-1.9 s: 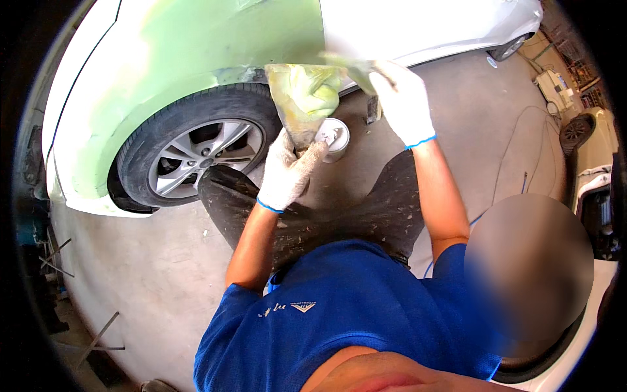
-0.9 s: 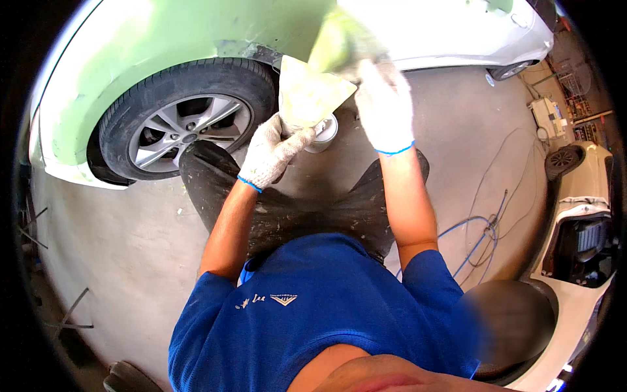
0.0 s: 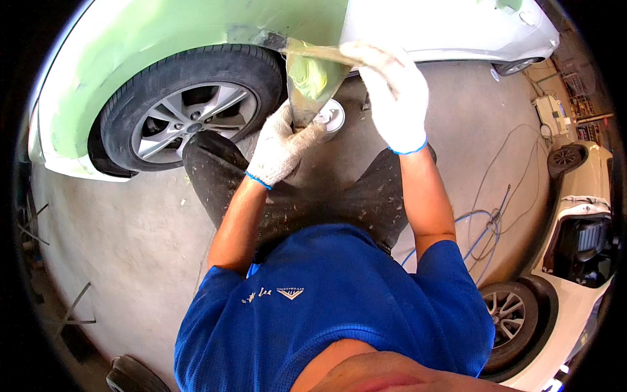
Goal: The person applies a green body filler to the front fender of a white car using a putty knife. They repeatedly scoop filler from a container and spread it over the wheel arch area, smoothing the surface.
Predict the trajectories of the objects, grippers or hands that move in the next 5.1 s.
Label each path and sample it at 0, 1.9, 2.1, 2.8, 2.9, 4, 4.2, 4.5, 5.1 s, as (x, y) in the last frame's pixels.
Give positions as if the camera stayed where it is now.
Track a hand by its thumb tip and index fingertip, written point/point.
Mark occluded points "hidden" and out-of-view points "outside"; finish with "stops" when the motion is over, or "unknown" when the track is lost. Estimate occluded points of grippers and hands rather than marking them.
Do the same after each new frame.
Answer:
triangular putty knife: (309, 86) (299, 85) (308, 87) (302, 86) (314, 85) (305, 86) (316, 87) (292, 66) (305, 86)
rectangular filler scraper: (321, 53) (311, 78) (322, 49) (335, 96) (345, 84) (310, 76) (328, 42) (358, 73) (383, 69)
left hand: (324, 125)/(319, 102) (318, 122)/(311, 106) (320, 131)/(315, 121) (291, 124)/(290, 86) (297, 131)/(294, 99) (325, 124)/(319, 103) (328, 132)/(322, 117) (310, 115)/(299, 86) (316, 124)/(307, 108)
right hand: (366, 65)/(352, 52) (344, 80)/(333, 69) (355, 61)/(343, 51) (353, 79)/(336, 67) (370, 71)/(356, 59) (347, 81)/(335, 69) (358, 59)/(346, 47) (372, 77)/(369, 64) (407, 64)/(403, 54)

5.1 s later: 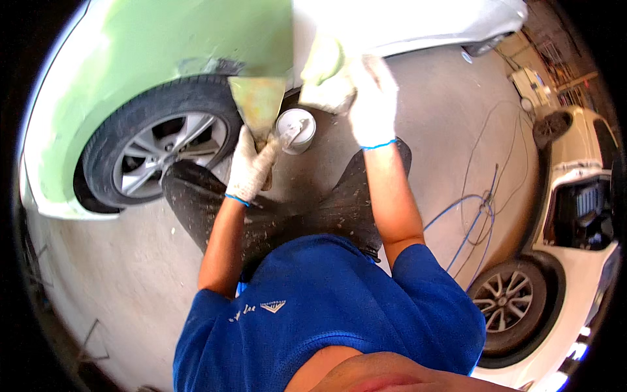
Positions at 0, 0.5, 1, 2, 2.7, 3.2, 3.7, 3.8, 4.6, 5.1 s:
triangular putty knife: (259, 106) (251, 101) (257, 107) (260, 110) (256, 101) (269, 100) (266, 96) (262, 98) (249, 98) (234, 97)
rectangular filler scraper: (329, 74) (277, 70) (259, 92) (315, 75) (272, 95) (275, 60) (291, 118) (292, 103) (314, 96) (295, 119)
left hand: (275, 141)/(265, 128) (273, 136)/(266, 115) (281, 139)/(272, 116) (265, 149)/(260, 125) (273, 141)/(268, 117) (281, 148)/(277, 128) (249, 131)/(248, 92) (252, 137)/(250, 99) (267, 135)/(259, 129) (256, 131)/(242, 105)
right hand: (352, 65)/(348, 55) (307, 89)/(296, 78) (293, 91)/(282, 80) (340, 66)/(335, 54) (299, 100)/(290, 87) (307, 70)/(297, 62) (300, 93)/(283, 83) (310, 86)/(291, 75) (326, 91)/(320, 82) (310, 107)/(296, 98)

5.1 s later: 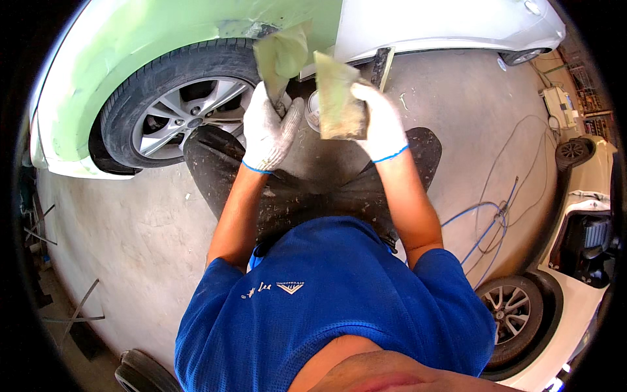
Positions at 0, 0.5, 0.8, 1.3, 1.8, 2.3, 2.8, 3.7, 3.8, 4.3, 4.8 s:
triangular putty knife: (278, 65) (312, 80) (288, 84) (301, 72) (307, 74) (320, 67) (298, 85) (310, 70) (306, 69) (297, 70) (306, 72)
rectangular filler scraper: (340, 97) (341, 84) (372, 56) (304, 62) (315, 44) (330, 105) (355, 62) (336, 54) (317, 73) (361, 51) (342, 84)
left hand: (297, 103)/(286, 74) (299, 116)/(301, 81) (310, 121)/(301, 115) (315, 115)/(307, 93) (324, 116)/(317, 98) (298, 97)/(298, 61) (305, 119)/(298, 100) (324, 113)/(318, 89) (322, 115)/(316, 87) (318, 119)/(308, 98) (294, 109)/(296, 69)
right hand: (358, 87)/(343, 76) (363, 70)/(346, 58) (397, 46)/(395, 32) (337, 80)/(327, 70) (355, 53)/(342, 42) (354, 74)/(337, 65) (388, 53)/(384, 41) (353, 75)/(338, 60) (346, 79)/(329, 65) (380, 53)/(377, 41) (367, 67)/(350, 51)

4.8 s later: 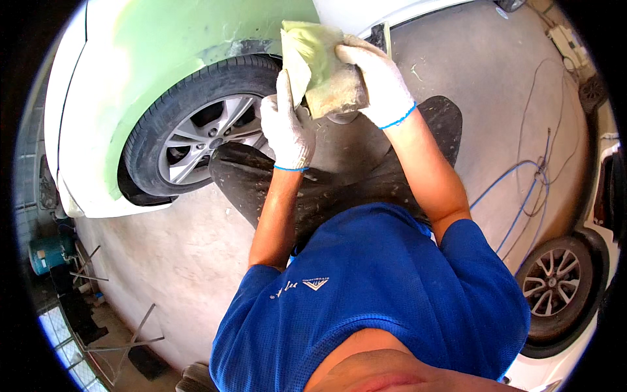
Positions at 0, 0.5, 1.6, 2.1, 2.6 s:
triangular putty knife: (295, 71) (305, 82) (295, 80) (299, 75) (306, 89)
rectangular filler scraper: (328, 73) (310, 38) (307, 40) (328, 87) (339, 28)
left hand: (296, 108)/(283, 71) (322, 119)/(312, 114) (320, 119)/(310, 100) (292, 109)/(283, 72) (319, 121)/(313, 120)
right hand: (344, 49)/(325, 39) (338, 46)/(331, 35) (337, 39)/(325, 33) (335, 63)/(317, 56) (356, 30)/(357, 17)

